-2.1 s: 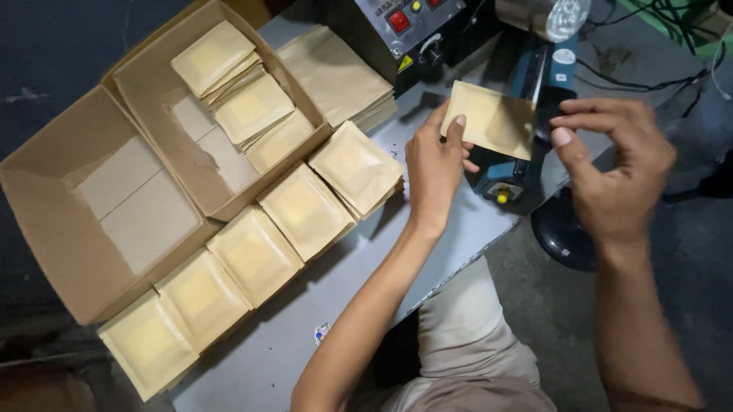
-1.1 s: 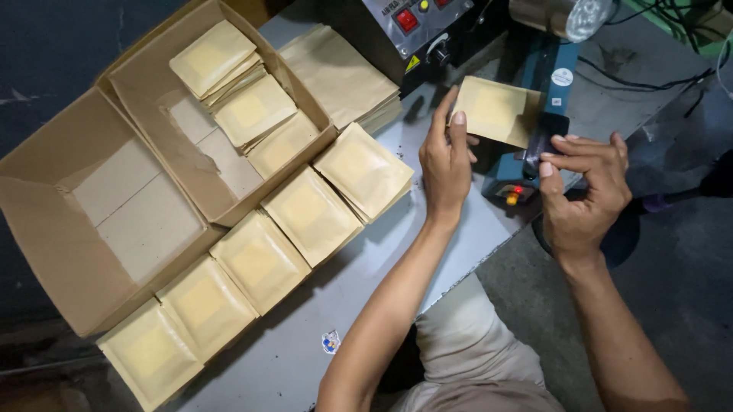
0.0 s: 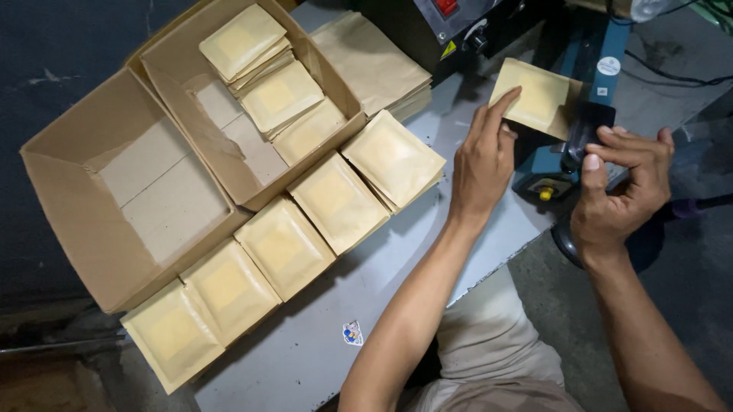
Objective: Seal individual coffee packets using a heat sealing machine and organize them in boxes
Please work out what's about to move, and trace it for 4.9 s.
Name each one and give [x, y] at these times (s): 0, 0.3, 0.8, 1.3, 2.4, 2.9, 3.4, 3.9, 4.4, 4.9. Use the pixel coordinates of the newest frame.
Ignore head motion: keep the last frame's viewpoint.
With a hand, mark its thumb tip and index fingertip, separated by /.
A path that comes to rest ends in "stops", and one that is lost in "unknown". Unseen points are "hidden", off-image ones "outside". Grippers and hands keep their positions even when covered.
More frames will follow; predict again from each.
tan paper coffee packet: [536, 97] [537, 96] [537, 97] [540, 99] [540, 125] [545, 106] [548, 88] [549, 91] [545, 92] [542, 93]
blue heat sealer arm with black handle: [601, 93] [603, 92] [602, 92] [612, 94] [711, 61] [669, 73] [652, 79] [640, 84] [617, 90] [614, 93]
left hand: [503, 132]/[517, 90] [503, 134]/[519, 89] [504, 130]/[511, 92] [508, 128]/[517, 95] [539, 87]/[519, 86] [540, 74]/[520, 84] [542, 58]/[529, 67] [525, 53]/[512, 54] [493, 86]/[486, 62] [499, 87]/[499, 61]
right hand: [594, 153]/[593, 152] [594, 153]/[593, 152] [596, 152]/[594, 154] [600, 155]/[597, 156] [689, 116]/[677, 107] [636, 140]/[634, 134] [617, 148]/[616, 151] [603, 154]/[605, 153] [604, 153]/[604, 159] [603, 157]/[604, 159]

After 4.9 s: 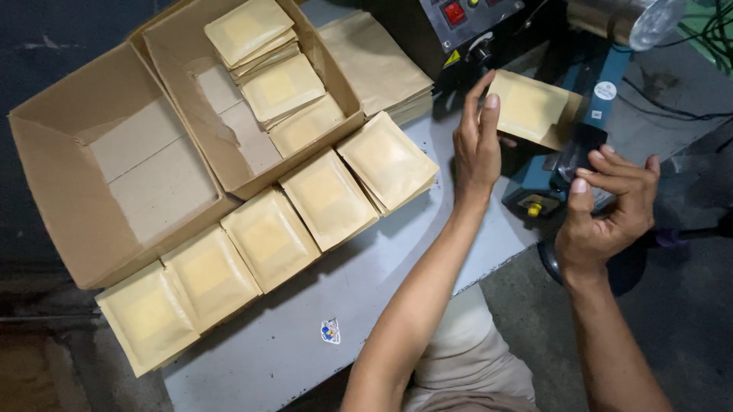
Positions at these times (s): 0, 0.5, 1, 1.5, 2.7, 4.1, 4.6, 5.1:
tan paper coffee packet: [531, 110] [533, 111] [532, 116] [557, 119] [189, 207] [220, 190] [244, 246] [228, 242]
blue heat sealer arm with black handle: [597, 116] [602, 119] [603, 131] [614, 130] [600, 101] hidden hidden hidden
left hand: [490, 100]/[493, 74] [524, 112]/[499, 73] [520, 116]/[500, 80] [549, 134]/[539, 114] [164, 240]/[149, 233] [202, 231]/[173, 220] [227, 230]/[212, 228] [188, 232]/[173, 227]
right hand: [583, 177]/[584, 179] [585, 178]/[587, 180] [590, 187]/[587, 183] [614, 181]/[611, 167] [391, 194]/[399, 151] [237, 140]/[261, 164] [269, 192]/[267, 202] [260, 212]/[243, 214]

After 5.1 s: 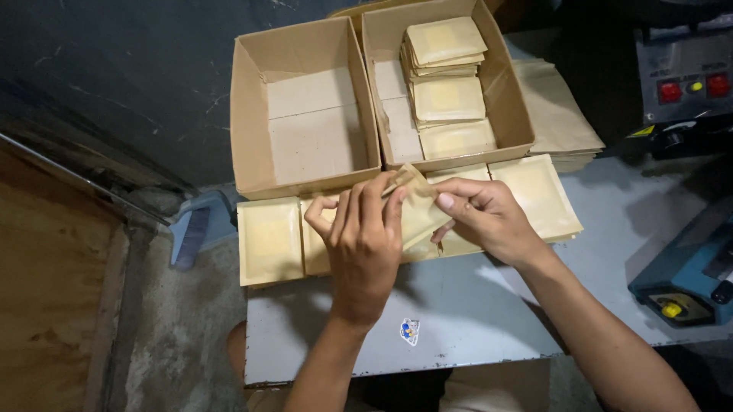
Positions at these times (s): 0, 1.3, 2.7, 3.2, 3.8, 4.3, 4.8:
tan paper coffee packet: [412, 209] [434, 221] [421, 230] [429, 226] [413, 219] [414, 221] [416, 225]
left hand: [405, 186]/[393, 177] [439, 210]/[422, 187] [370, 204]/[443, 190] [421, 202]/[423, 216] [406, 191]/[396, 192] [412, 194]/[401, 194] [418, 199]/[407, 197]
right hand: [441, 197]/[419, 192] [458, 196]/[446, 215] [465, 188]/[472, 187] [457, 187]/[460, 173] [452, 194]/[437, 206] [446, 212]/[432, 215] [446, 210]/[437, 215]

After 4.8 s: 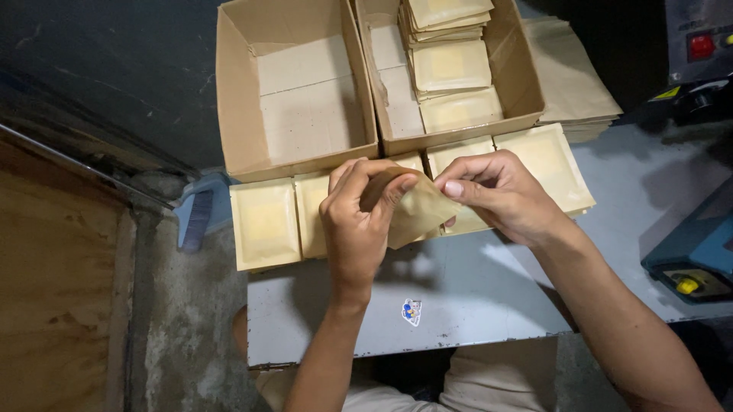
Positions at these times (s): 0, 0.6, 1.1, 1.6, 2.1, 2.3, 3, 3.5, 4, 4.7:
tan paper coffee packet: [412, 206] [417, 209] [432, 216] [421, 209] [423, 204] [387, 181] [428, 189] [446, 186] [441, 213] [389, 188]
left hand: [413, 177]/[402, 176] [416, 180]/[407, 177] [443, 197]/[428, 190] [418, 179]/[410, 179] [412, 171]/[408, 184] [359, 167]/[366, 173] [412, 175]/[412, 178] [427, 186]/[411, 167] [417, 179]/[420, 186] [331, 174]/[344, 170]
right hand: [445, 189]/[435, 195] [446, 186]/[437, 194] [443, 178]/[447, 197] [430, 202]/[438, 193] [435, 176]/[437, 183] [415, 219]/[419, 207] [478, 143]/[469, 179] [458, 162]/[467, 167] [469, 151]/[468, 192] [431, 185]/[448, 223]

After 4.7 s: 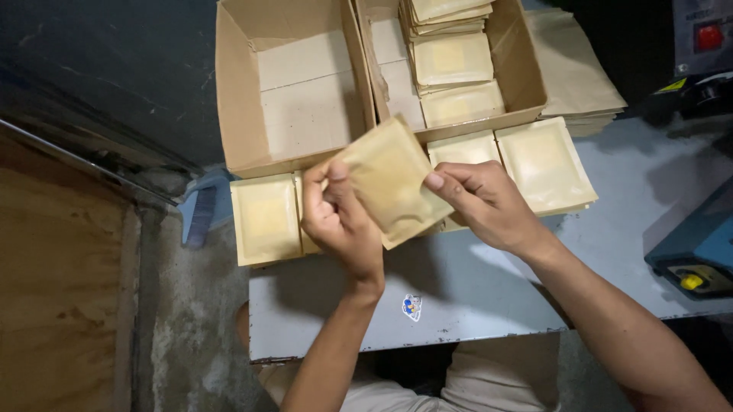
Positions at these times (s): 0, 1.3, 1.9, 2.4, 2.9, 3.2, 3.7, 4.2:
tan paper coffee packet: [387, 181] [451, 108] [350, 219] [262, 241] [243, 239] stops
left hand: [329, 167]/[343, 162] [252, 156]/[250, 147] [267, 230]/[260, 210] [213, 249]/[209, 219] [210, 252]/[209, 226] [213, 252]/[208, 227] [222, 247]/[213, 223] [218, 245]/[210, 220]
right hand: [429, 178]/[447, 216] [465, 134]/[479, 91] [365, 241]/[359, 201] [272, 250]/[267, 217] [262, 253]/[244, 226] [265, 249]/[263, 231] [264, 284]/[237, 240] [271, 281]/[238, 240]

